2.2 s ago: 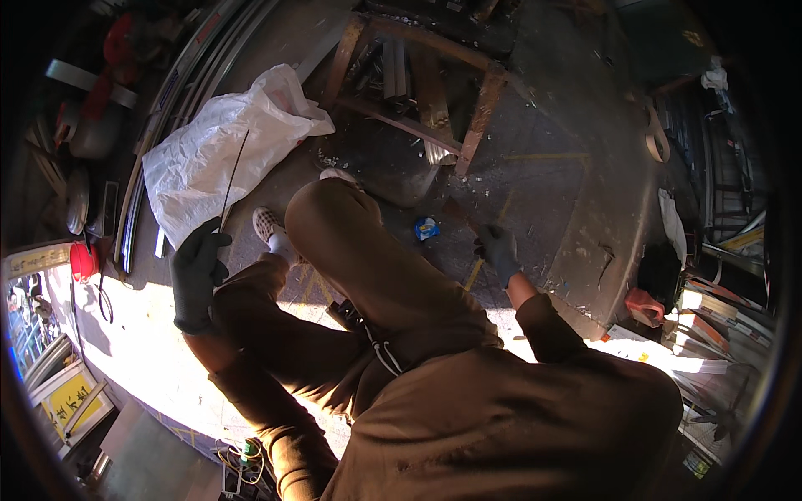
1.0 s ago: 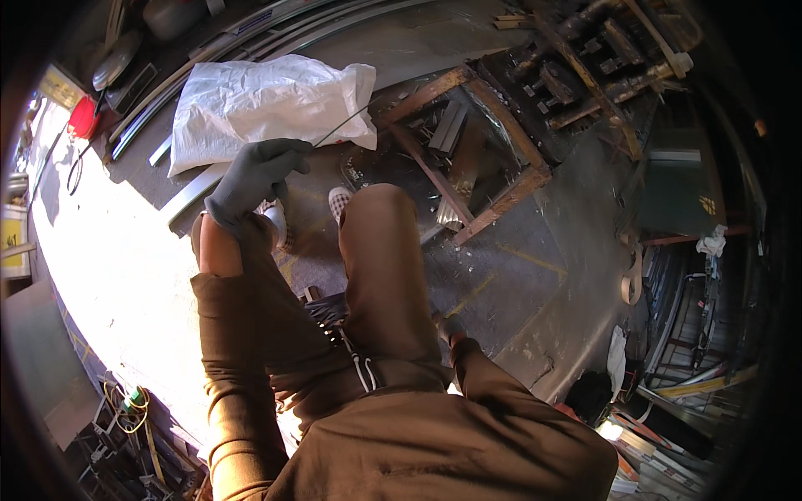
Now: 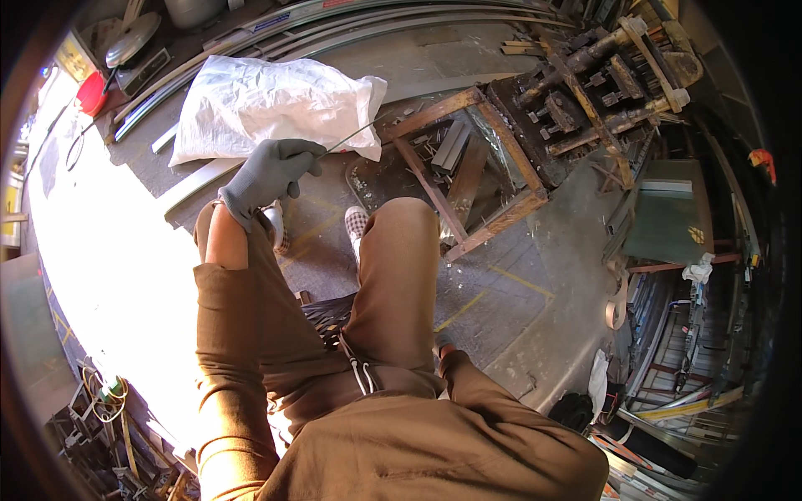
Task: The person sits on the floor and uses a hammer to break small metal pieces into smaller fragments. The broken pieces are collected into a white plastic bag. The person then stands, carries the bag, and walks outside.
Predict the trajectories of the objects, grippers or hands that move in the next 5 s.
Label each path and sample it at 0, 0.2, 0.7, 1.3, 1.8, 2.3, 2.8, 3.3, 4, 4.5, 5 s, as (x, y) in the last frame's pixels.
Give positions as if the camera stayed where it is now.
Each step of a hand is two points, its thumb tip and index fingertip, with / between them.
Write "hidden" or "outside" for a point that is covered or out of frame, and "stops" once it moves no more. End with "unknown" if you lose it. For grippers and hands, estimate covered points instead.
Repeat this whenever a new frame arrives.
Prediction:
rusty putty knife: (426, 339) (426, 339) (426, 339) (434, 278) (409, 224) (400, 200) (399, 215) (411, 239) (426, 270) (418, 277) (398, 254)
thin metal strip: (353, 134) (358, 136) (357, 146) (349, 146) (331, 153) (311, 176) (336, 202) (363, 208) (362, 218) (359, 217) (369, 215)
left hand: (309, 158)/(321, 153) (312, 163)/(323, 156) (316, 169)/(324, 161) (304, 172)/(310, 168) (290, 177)/(295, 173) (274, 199)/(280, 196) (307, 220)/(312, 218) (345, 222)/(346, 222) (344, 229)/(345, 229) (340, 227)/(340, 227) (352, 230)/(352, 228)
right hand: (420, 334)/(428, 335) (422, 333)/(431, 335) (421, 334)/(428, 339) (438, 280)/(442, 288) (408, 222)/(414, 227) (399, 213)/(400, 206) (394, 228)/(396, 223) (408, 228)/(414, 224) (439, 279)/(437, 278) (431, 288)/(428, 288) (408, 264)/(405, 266)

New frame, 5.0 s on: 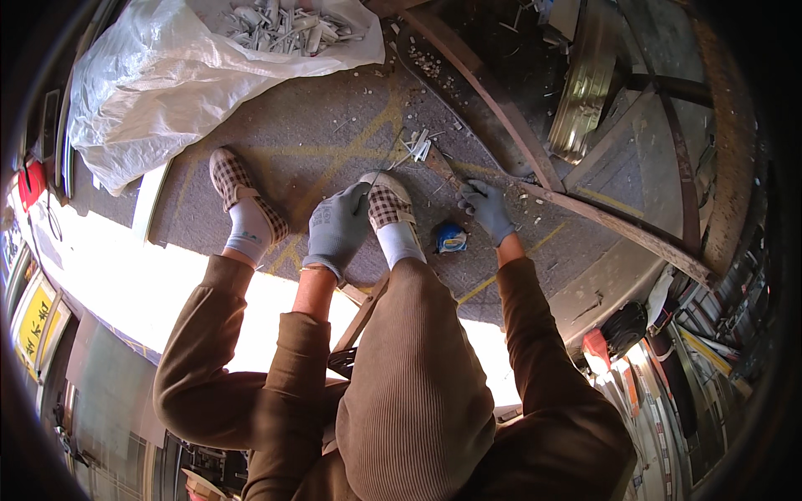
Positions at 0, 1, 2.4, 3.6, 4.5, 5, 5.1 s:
rusty putty knife: (449, 172) (448, 165) (430, 161) (437, 173) (440, 99) (464, 181) (470, 179)
thin metal strip: (387, 157) (395, 166) (351, 150) (388, 179) (365, 148) (409, 218) (412, 233)
small silver metal offcut: (399, 163) (399, 163) (399, 163) (413, 147) hidden hidden hidden
left hand: (364, 198)/(364, 186) (374, 205)/(377, 190) (333, 201)/(335, 188) (362, 216)/(364, 204) (339, 204)/(342, 191) (405, 156)/(399, 142) (427, 155)/(416, 138)
right hand: (464, 188)/(459, 189) (461, 181)/(456, 180) (450, 179)/(454, 167) (451, 188)/(446, 186) (466, 137)/(461, 124) (480, 209)/(472, 204) (483, 210)/(475, 206)

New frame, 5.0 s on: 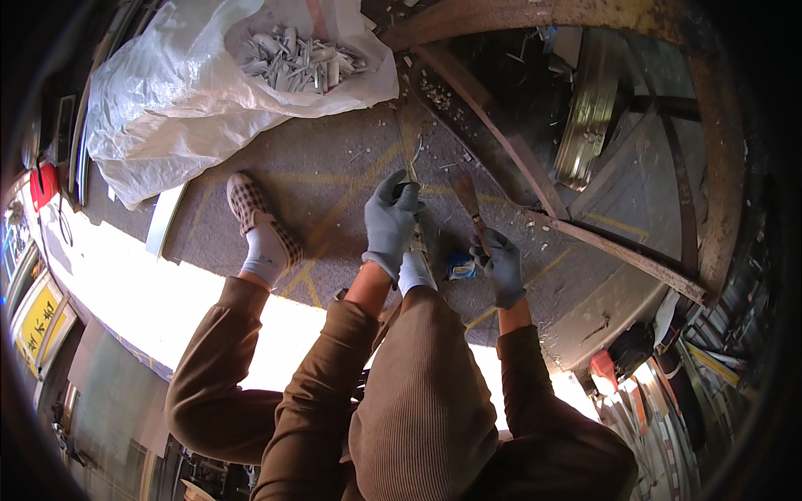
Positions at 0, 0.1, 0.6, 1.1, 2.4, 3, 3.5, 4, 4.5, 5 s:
white woven plastic bag: (226, 94) (226, 94) (226, 94) (226, 94) (145, 120) (211, 93) (143, 104) (52, 210) (111, 373) (244, 467)
rusty putty knife: (472, 209) (478, 208) (502, 255) hidden hidden (604, 415) (581, 423) outside hidden outside
left hand: (417, 187)/(411, 173) (438, 186)/(427, 169) (304, 119)/(293, 78) (219, 165)/(202, 150) unknown
right hand: (488, 236)/(480, 232) (491, 238)/(484, 234) (508, 267)/(507, 271) (488, 245)/(496, 245) (609, 290)/(603, 277) (607, 438)/(594, 439) (568, 460)/(563, 449) unknown

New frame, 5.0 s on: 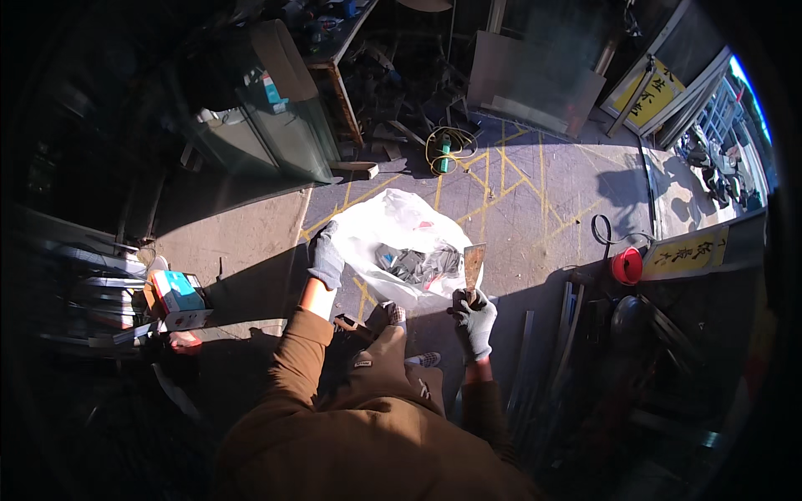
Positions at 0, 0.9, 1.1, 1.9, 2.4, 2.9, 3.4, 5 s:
white woven plastic bag: (399, 244) (247, 255) (225, 282) (201, 367) (169, 361) (151, 339) (155, 331) hidden
rusty putty knife: (472, 273) (302, 171) (302, 152) (275, 161) (263, 165) (258, 184) (253, 207) (381, 126)
left hand: (344, 222)/(358, 220) (242, 308)/(246, 299) (240, 332)/(243, 322) (216, 402)/(220, 394) (166, 393)/(172, 389) (173, 353)/(180, 356) (176, 333)/(177, 335) (209, 152)/(217, 154)
right hand: (465, 297)/(463, 295) (314, 189)/(315, 191) (311, 171)/(314, 174) (298, 180)/(304, 180) (271, 173)/(272, 173) (259, 191)/(268, 197) (253, 213)/(260, 221) (383, 138)/(380, 140)

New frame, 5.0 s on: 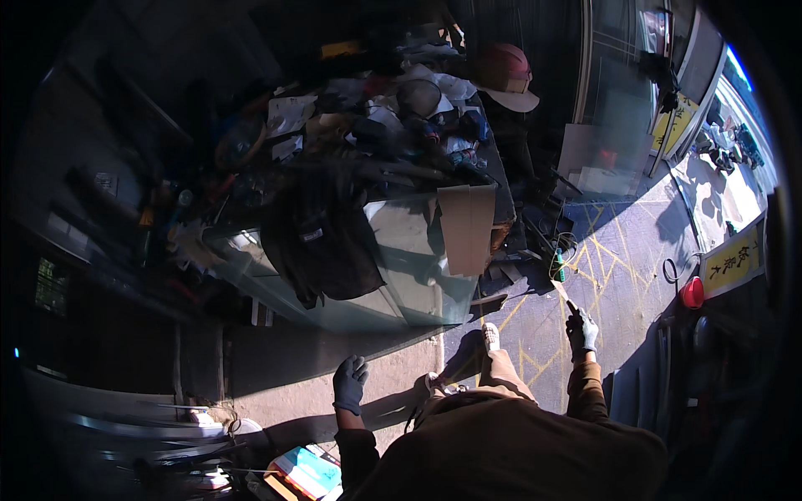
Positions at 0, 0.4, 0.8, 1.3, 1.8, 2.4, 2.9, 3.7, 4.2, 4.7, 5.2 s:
rusty putty knife: (566, 298) (503, 186) (511, 184) hidden hidden hidden hidden hidden hidden hidden hidden
left hand: (344, 360)/(351, 357) (396, 386)/(389, 376) (412, 375)/(410, 368) (519, 323)/(515, 299) (592, 348)/(600, 332) (637, 347)/(641, 345) (673, 287)/(672, 294) (602, 219)/(600, 226) (623, 187)/(623, 193) (676, 171)/(670, 175) (667, 177)/(662, 181)
right hand: (576, 313)/(570, 313) (509, 190)/(506, 185) (518, 192)/(513, 195) (576, 292)/(569, 290) (600, 317)/(593, 315) (634, 334)/(632, 330) (674, 325)/(667, 324) (681, 318)/(676, 321) (692, 255)/(688, 257) (691, 290)/(684, 293) (727, 214)/(724, 216)

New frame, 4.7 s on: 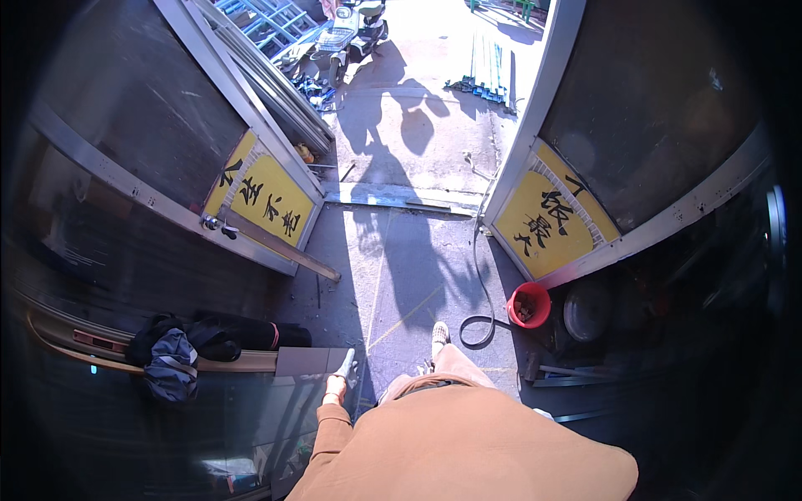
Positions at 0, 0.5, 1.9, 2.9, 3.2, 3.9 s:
left hand: (348, 359)/(351, 362) (351, 330)/(354, 348) (363, 122)/(363, 130) (413, 83)/(415, 89) (447, 49)/(450, 53) (475, 58)/(476, 63)
right hand: (527, 403)/(522, 410) (469, 192)/(467, 198) (487, 181)/(490, 185) (522, 66)/(521, 70) (531, 104)/(530, 110) (576, 62)/(575, 65)

